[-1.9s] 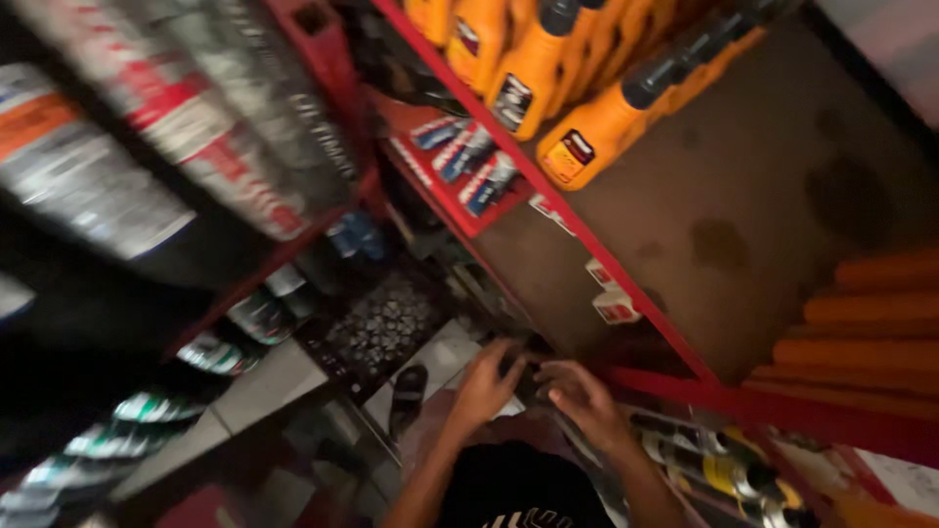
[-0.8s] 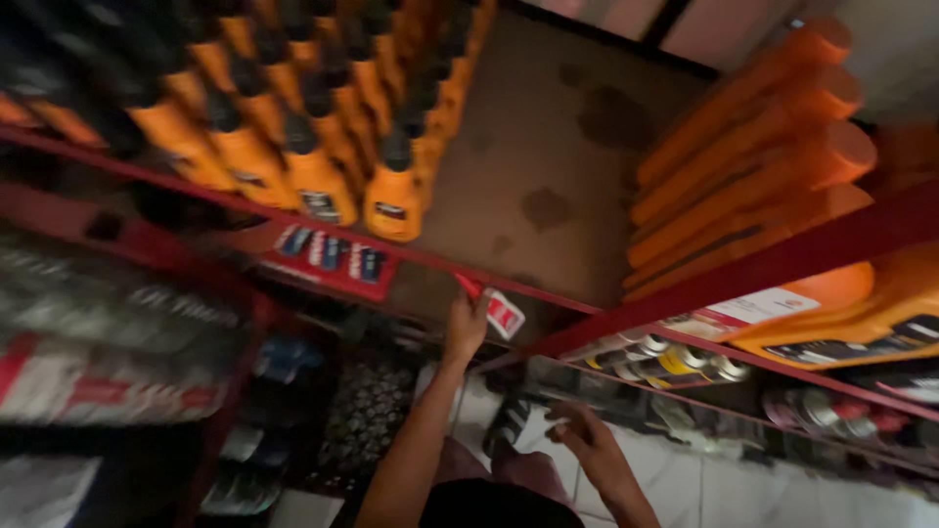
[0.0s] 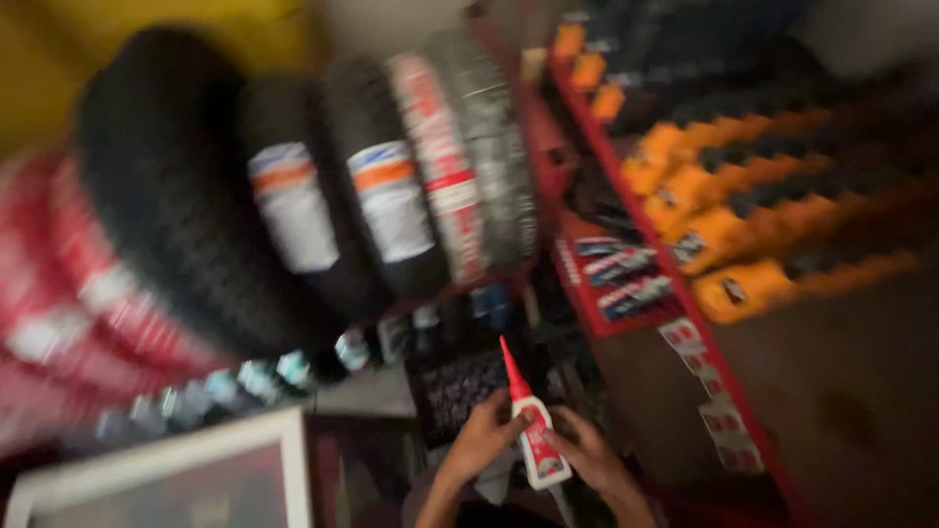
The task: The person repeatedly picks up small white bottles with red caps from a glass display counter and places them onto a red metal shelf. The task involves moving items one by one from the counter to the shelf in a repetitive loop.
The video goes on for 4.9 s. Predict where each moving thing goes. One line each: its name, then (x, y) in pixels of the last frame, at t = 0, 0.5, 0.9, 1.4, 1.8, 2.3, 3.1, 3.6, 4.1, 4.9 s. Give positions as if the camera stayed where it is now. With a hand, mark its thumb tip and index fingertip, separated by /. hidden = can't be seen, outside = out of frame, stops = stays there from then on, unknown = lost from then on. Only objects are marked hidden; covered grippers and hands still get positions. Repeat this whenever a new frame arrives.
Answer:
small white bottle with red nozzle cap: (538, 439) (430, 492) outside outside outside stops
small white bottle with red nozzle cap: (738, 453) (738, 453) (738, 453) (738, 453) (738, 453) (738, 453) (738, 453) (738, 453) (669, 448) (539, 439)
left hand: (531, 415)/(527, 407) outside/(413, 501) outside outside outside outside (564, 505)/(564, 496) (666, 450)/(662, 425) (763, 464)/(767, 436) (560, 399)/(544, 410)
right hand: (546, 437)/(541, 418) (463, 485)/(445, 454) outside outside outside outside (605, 487)/(598, 465) (654, 512)/(660, 487) outside (552, 456)/(562, 437)

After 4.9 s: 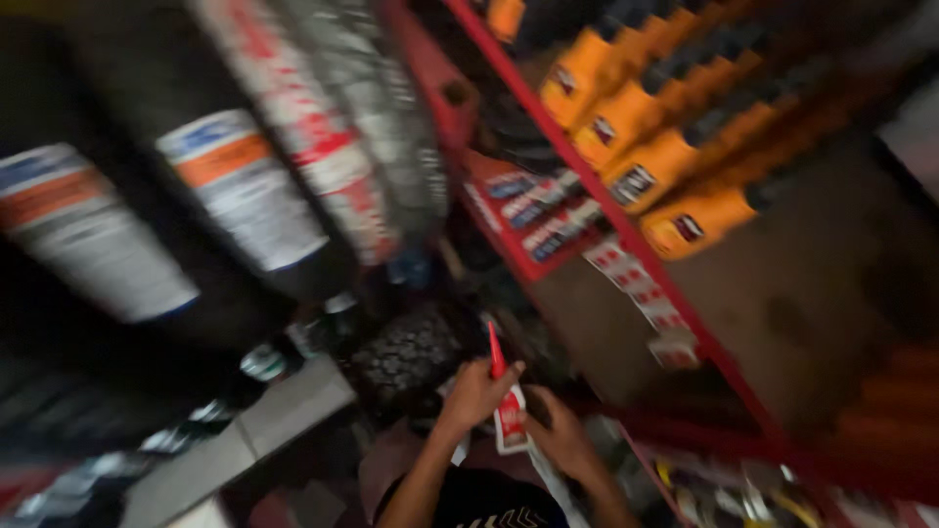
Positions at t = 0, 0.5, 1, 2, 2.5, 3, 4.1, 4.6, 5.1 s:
small white bottle with red nozzle cap: (509, 412) (448, 442) outside outside outside outside stops
left hand: (520, 364)/(504, 377) (443, 461)/(430, 458) outside outside outside outside outside outside (570, 463)/(562, 447)
right hand: (520, 415)/(523, 391) (453, 423)/(440, 412) outside outside outside outside outside (468, 497)/(461, 488) (579, 432)/(567, 422)

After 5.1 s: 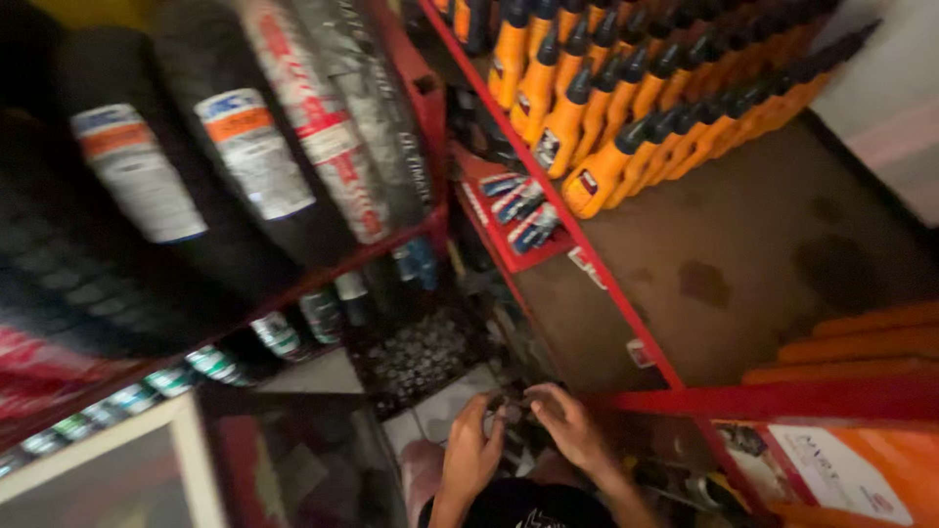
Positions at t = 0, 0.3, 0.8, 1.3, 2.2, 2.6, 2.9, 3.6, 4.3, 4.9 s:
small white bottle with red nozzle cap: (580, 258) (580, 258) (580, 258) (595, 243) (550, 399) (537, 378) (523, 383) (311, 490) outside outside
left hand: (503, 408)/(500, 397) (528, 377)/(528, 370) (512, 329)/(518, 306) (490, 329)/(495, 312) (549, 402)/(567, 384) (541, 375)/(544, 357) (520, 398)/(514, 374) outside/(289, 513) outside outside
right hand: (534, 403)/(528, 396) (548, 403)/(549, 394) (582, 288)/(611, 276) (596, 251)/(621, 247) (568, 405)/(571, 401) (548, 375)/(551, 361) (537, 370)/(528, 362) (338, 475)/(319, 442) outside outside

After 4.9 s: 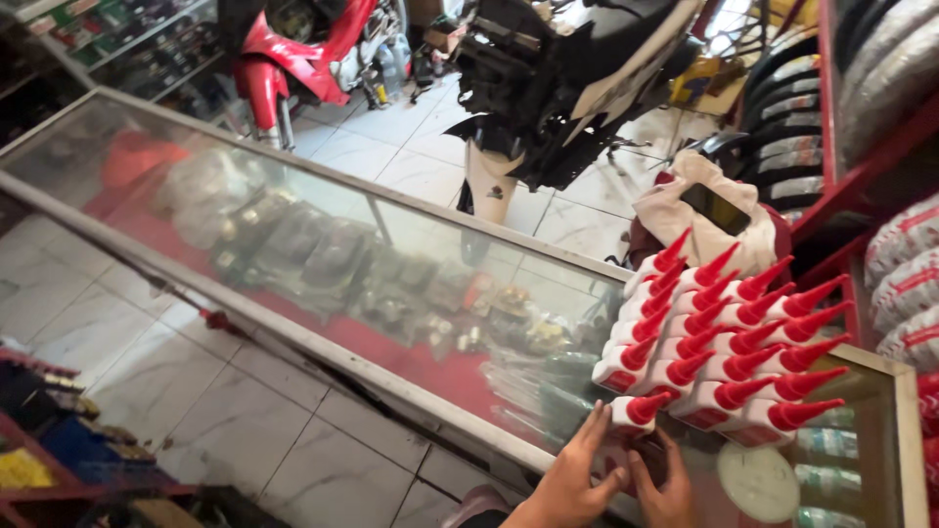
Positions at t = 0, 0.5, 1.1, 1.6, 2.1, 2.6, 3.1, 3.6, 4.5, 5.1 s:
small white bottle with red nozzle cap: (634, 415) (632, 414) (629, 404) (633, 409) (607, 386) stops
left hand: (619, 474)/(602, 406) (622, 478)/(605, 409) (609, 461)/(598, 394) (604, 468)/(602, 398) outside outside outside outside outside outside
right hand: (633, 454)/(649, 425) (629, 466)/(652, 437) (628, 440)/(653, 418) (629, 433)/(653, 417) outside outside outside outside outside outside

